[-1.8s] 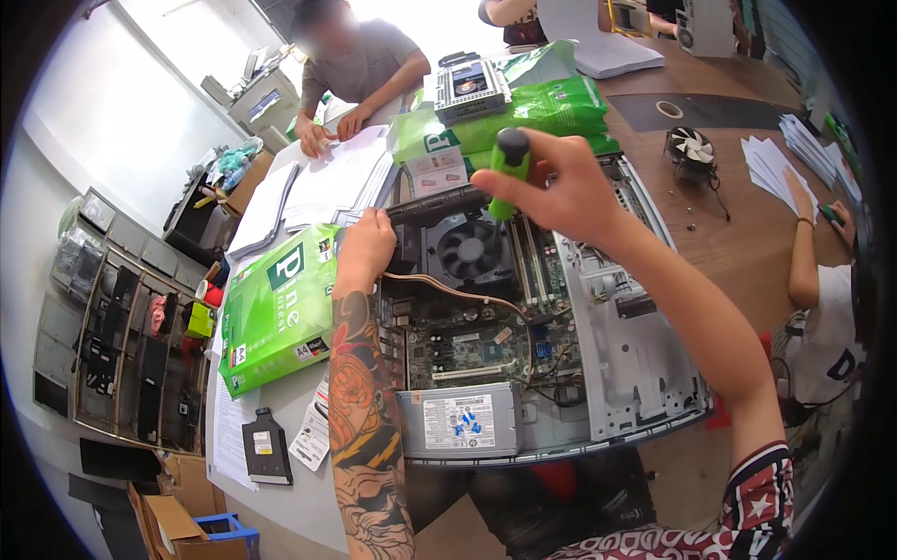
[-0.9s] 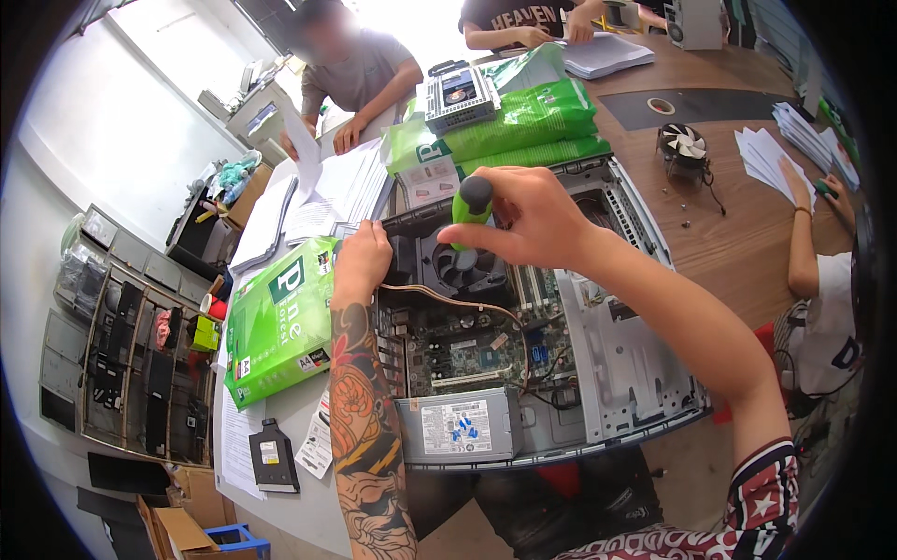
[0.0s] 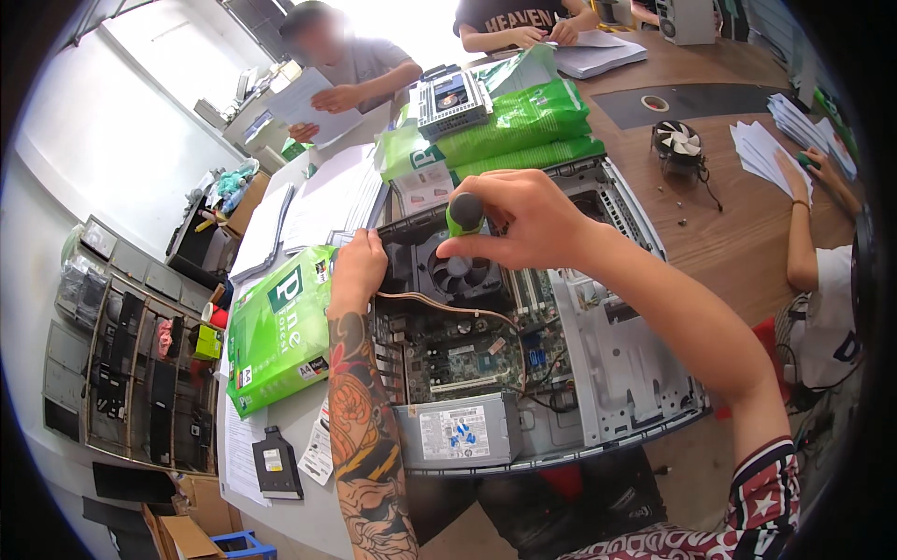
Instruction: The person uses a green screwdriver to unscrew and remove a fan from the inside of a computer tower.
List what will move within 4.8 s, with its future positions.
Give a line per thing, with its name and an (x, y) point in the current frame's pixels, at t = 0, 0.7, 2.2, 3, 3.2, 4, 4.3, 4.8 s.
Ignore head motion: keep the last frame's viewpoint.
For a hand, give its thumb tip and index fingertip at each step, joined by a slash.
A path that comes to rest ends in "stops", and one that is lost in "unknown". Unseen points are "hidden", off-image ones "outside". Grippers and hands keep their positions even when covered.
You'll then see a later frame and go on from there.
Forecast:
green and black screwdriver: (462, 227) (456, 225) (463, 193) (466, 214) (468, 214) (472, 181) (472, 199) (467, 203)
right hand: (442, 260)/(469, 218) (438, 256)/(459, 210) (442, 214)/(472, 194) (443, 247)/(479, 212) (446, 248)/(483, 210) (452, 189)/(473, 177) (449, 217)/(480, 199) (445, 223)/(477, 204)

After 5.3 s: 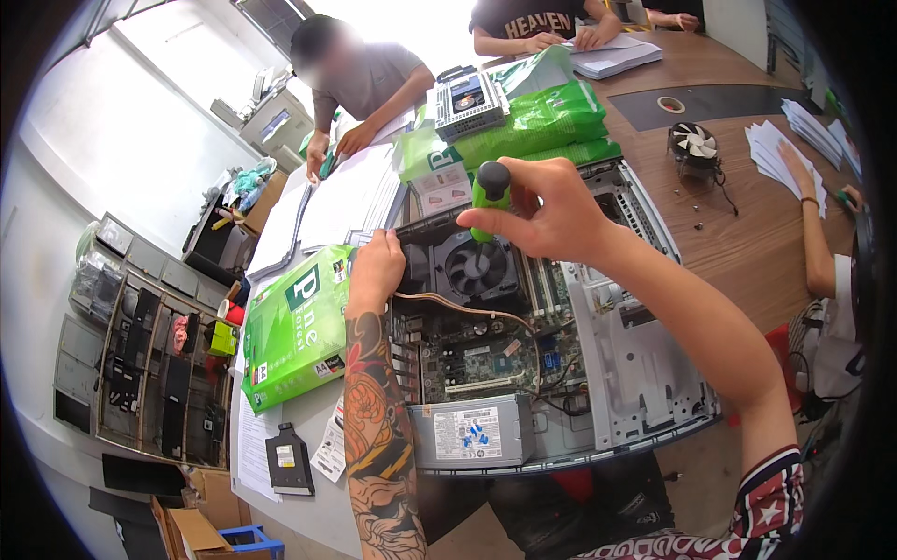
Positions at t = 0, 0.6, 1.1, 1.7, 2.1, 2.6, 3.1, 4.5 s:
green and black screwdriver: (488, 204) (482, 221) (508, 174) (497, 204) (486, 206) stops
right hand: (466, 225)/(500, 205) (467, 248)/(493, 209) (483, 175)/(496, 170) (469, 223)/(502, 204) (462, 224)/(498, 206) (464, 222)/(502, 204) (469, 213)/(501, 195) (466, 222)/(503, 204)

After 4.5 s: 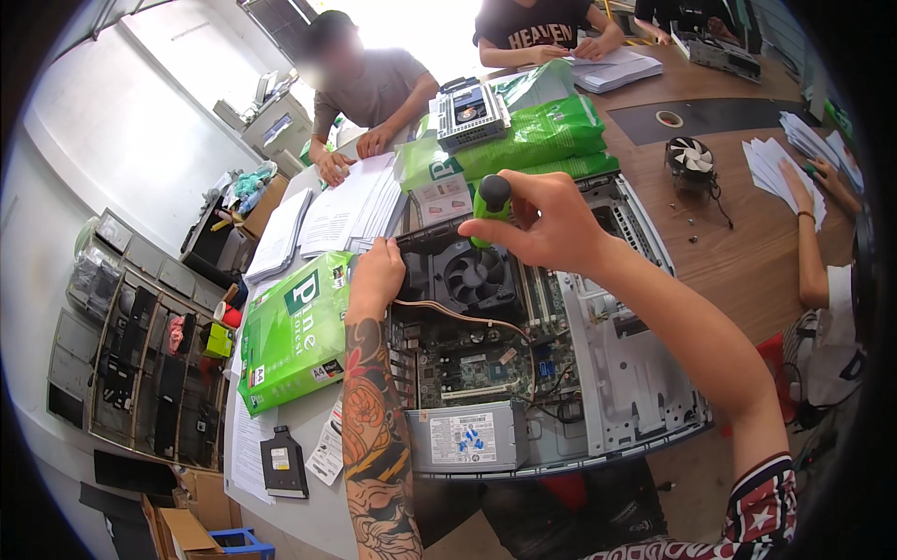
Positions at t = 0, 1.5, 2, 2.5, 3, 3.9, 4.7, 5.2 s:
green and black screwdriver: (488, 214) (473, 246) (480, 235) (493, 195) (486, 217) (489, 213) stops
right hand: (466, 232)/(502, 215) (456, 273)/(489, 241) (465, 259)/(491, 228) (471, 201)/(498, 193) (462, 235)/(491, 213) (466, 232)/(497, 210) (467, 220)/(495, 205) (470, 222)/(505, 208)

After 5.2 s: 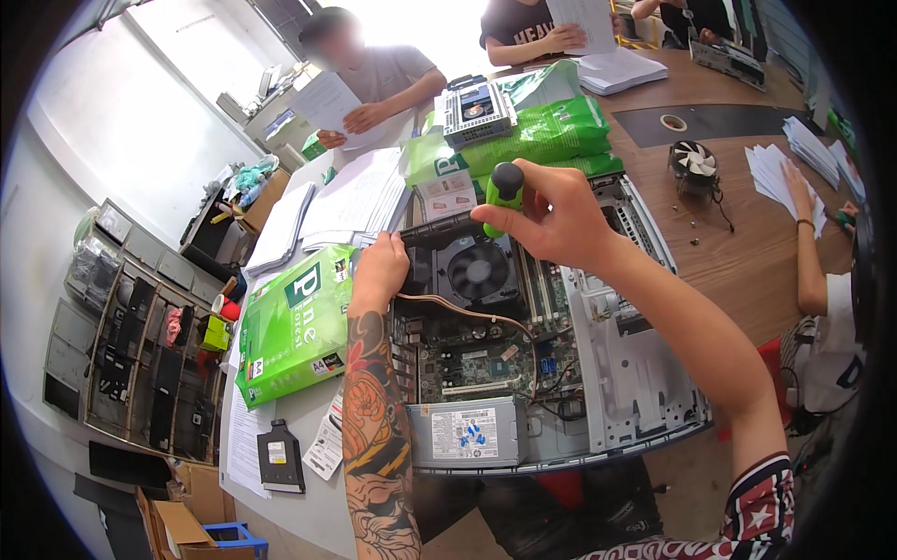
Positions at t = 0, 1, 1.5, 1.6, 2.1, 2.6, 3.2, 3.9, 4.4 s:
green and black screwdriver: (500, 203) (503, 190) (502, 202) (502, 202) (502, 190) (498, 206) (502, 206) (500, 205) (510, 185)
right hand: (477, 217)/(512, 204) (480, 198)/(513, 193) (476, 219)/(516, 205) (476, 219)/(516, 203) (483, 189)/(506, 190) (474, 218)/(510, 207) (474, 219)/(505, 204) (474, 224)/(514, 206) (484, 194)/(518, 189)

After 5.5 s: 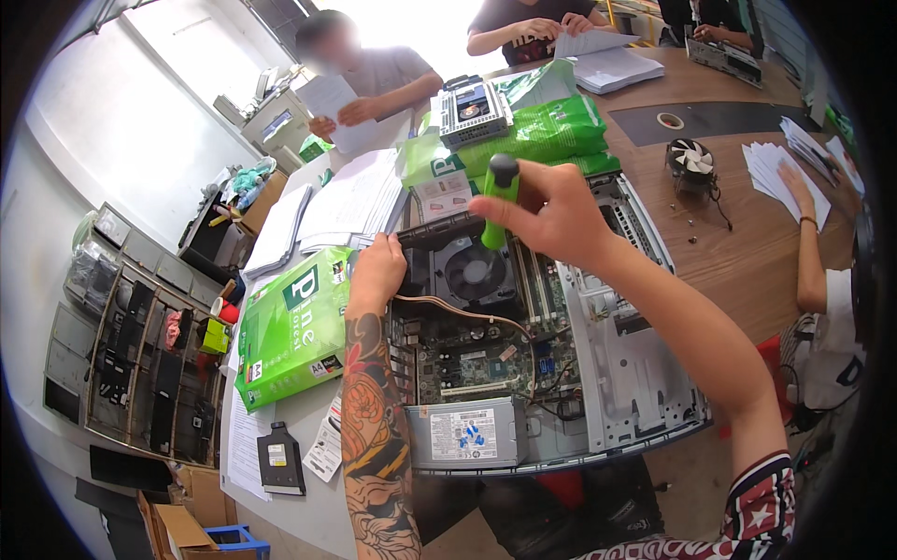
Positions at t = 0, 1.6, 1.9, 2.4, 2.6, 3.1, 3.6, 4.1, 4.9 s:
green and black screwdriver: (498, 206) (497, 198) (497, 200) (502, 193) (505, 180) (497, 197) (498, 197) (501, 191) (494, 203)
right hand: (470, 216)/(505, 204) (473, 215)/(509, 200) (472, 217)/(513, 204) (473, 204)/(505, 193) (480, 191)/(511, 183) (473, 212)/(512, 198) (474, 209)/(506, 196) (476, 203)/(509, 193) (471, 226)/(504, 204)

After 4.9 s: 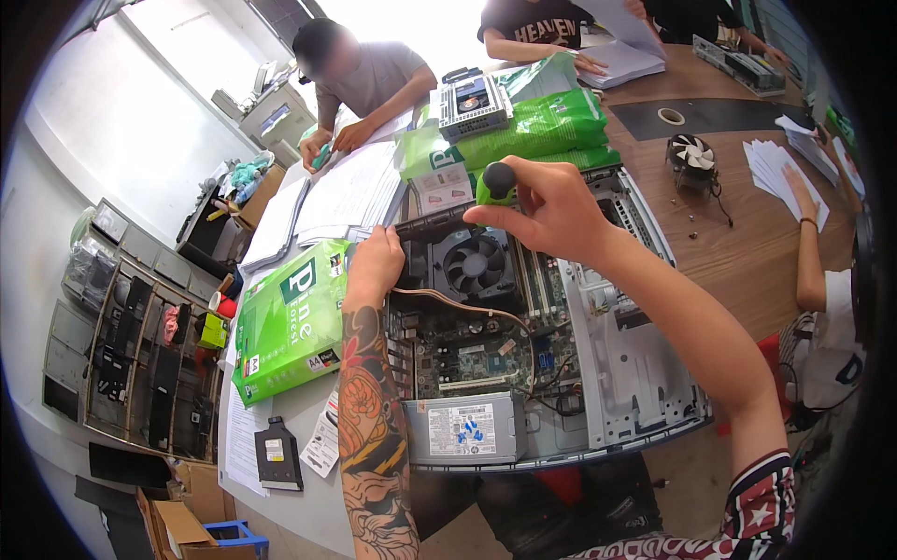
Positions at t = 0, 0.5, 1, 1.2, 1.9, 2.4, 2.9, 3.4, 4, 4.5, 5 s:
green and black screwdriver: (493, 195) (498, 185) (495, 196) (499, 195) (500, 197) (496, 189) (494, 201) (490, 206) stops
right hand: (470, 218)/(504, 196) (475, 198)/(508, 186) (472, 216)/(511, 198) (473, 207)/(507, 193) (473, 213)/(505, 193) (471, 214)/(506, 192) (471, 222)/(500, 201) (468, 230)/(493, 203) (459, 238)/(482, 206) (459, 250)/(499, 217) (466, 236)/(487, 202)

